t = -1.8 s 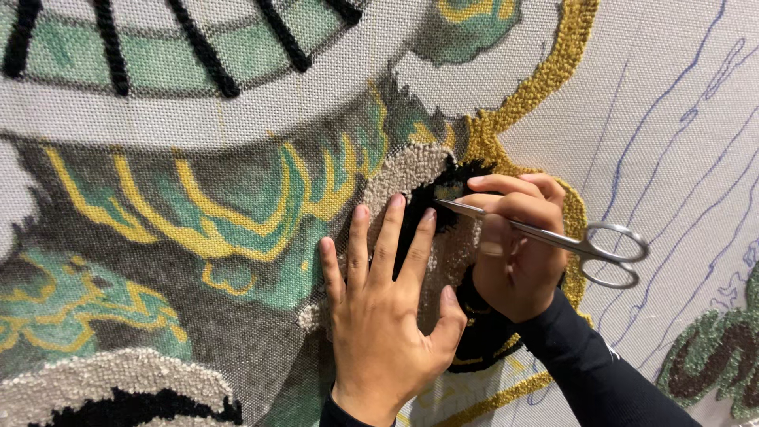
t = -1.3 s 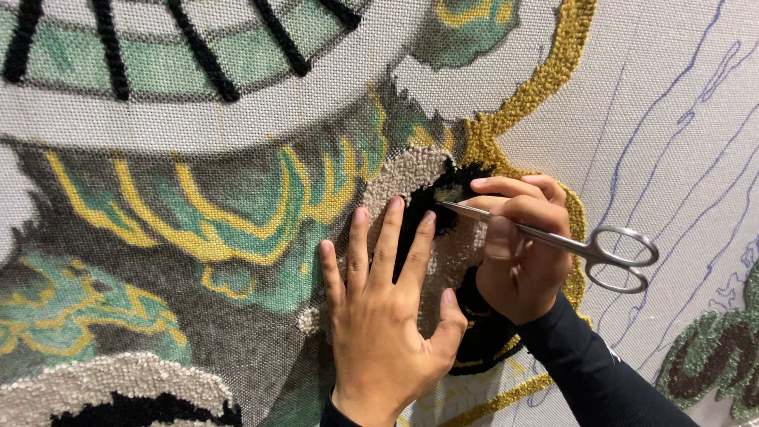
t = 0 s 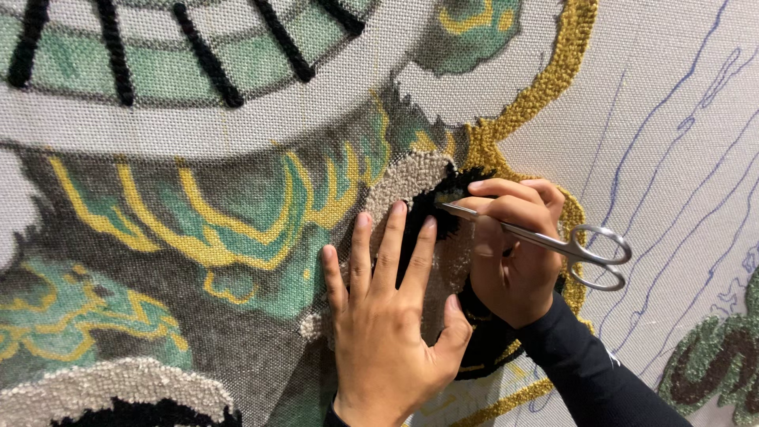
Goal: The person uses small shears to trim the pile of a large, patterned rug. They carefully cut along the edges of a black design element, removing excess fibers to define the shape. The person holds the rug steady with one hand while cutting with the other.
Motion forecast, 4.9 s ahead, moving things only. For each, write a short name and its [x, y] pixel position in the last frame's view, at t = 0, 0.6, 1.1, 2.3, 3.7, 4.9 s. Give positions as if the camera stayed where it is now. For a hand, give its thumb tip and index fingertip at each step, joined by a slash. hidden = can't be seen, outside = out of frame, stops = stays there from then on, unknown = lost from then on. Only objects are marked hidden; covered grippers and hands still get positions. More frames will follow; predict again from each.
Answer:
small silver scissors: [546, 241] [553, 246] [523, 237] [513, 231] [517, 231] [539, 233]
right hand: [479, 215]/[481, 216] [483, 218]/[482, 214] [464, 205]/[465, 202] [457, 205]/[459, 203] [457, 204]/[459, 199] [478, 204]/[485, 201]

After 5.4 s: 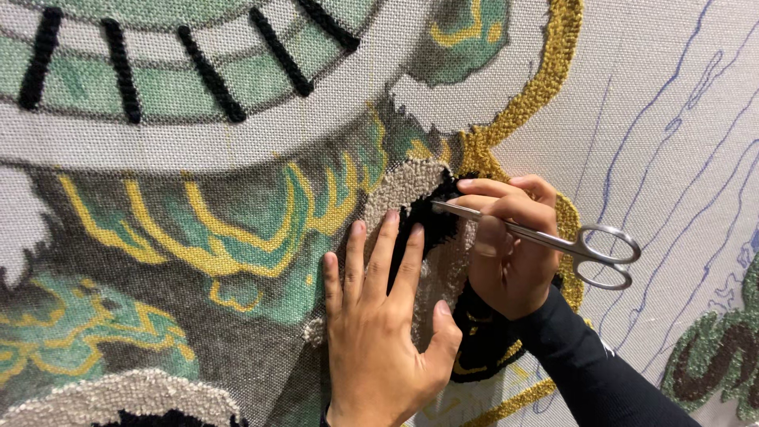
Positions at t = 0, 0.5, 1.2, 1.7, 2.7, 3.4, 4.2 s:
small silver scissors: [548, 240] [508, 227] [532, 233] [521, 229] [550, 236] [526, 228] [537, 239]
right hand: [483, 218]/[492, 211] [452, 200]/[453, 196] [469, 209]/[471, 206] [463, 203]/[463, 203] [489, 214]/[493, 210] [467, 204]/[470, 205] [475, 213]/[466, 208]

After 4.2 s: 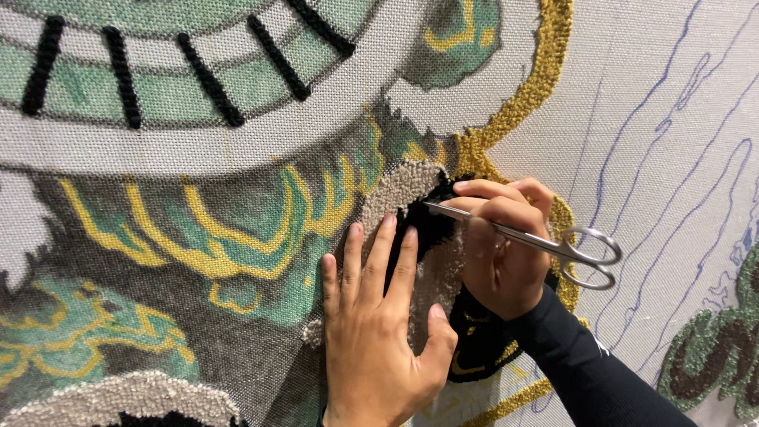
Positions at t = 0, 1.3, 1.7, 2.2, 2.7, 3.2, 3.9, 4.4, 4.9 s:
small silver scissors: [534, 241] [510, 239] [500, 243] [516, 241] [521, 238] [560, 247] [581, 232] [566, 259] [536, 248]
left hand: [436, 316]/[403, 234] [437, 316]/[406, 230] [436, 318]/[404, 232] [436, 319]/[403, 235] [438, 320]/[406, 235] [440, 322]/[412, 236] [424, 305]/[424, 222] [419, 247]/[424, 189] [420, 243]/[422, 188]
right hand: [472, 215]/[463, 210] [456, 213]/[450, 210] [450, 216]/[447, 212] [460, 210]/[458, 208] [462, 213]/[465, 211] [495, 227]/[499, 214] [523, 217]/[524, 201] [501, 242]/[507, 229] [475, 225]/[476, 219]

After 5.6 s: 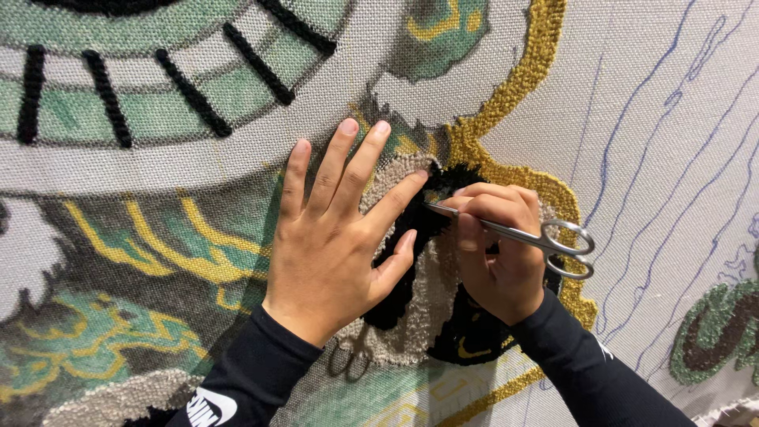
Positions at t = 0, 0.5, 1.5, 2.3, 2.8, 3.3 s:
small silver scissors: [519, 236] [539, 235] [516, 229] [518, 226] [514, 230] [522, 231]
right hand: [464, 213]/[461, 207] [476, 215]/[479, 207] [457, 206]/[460, 202] [458, 207]/[459, 203] [456, 206]/[458, 202] [465, 210]/[465, 206]

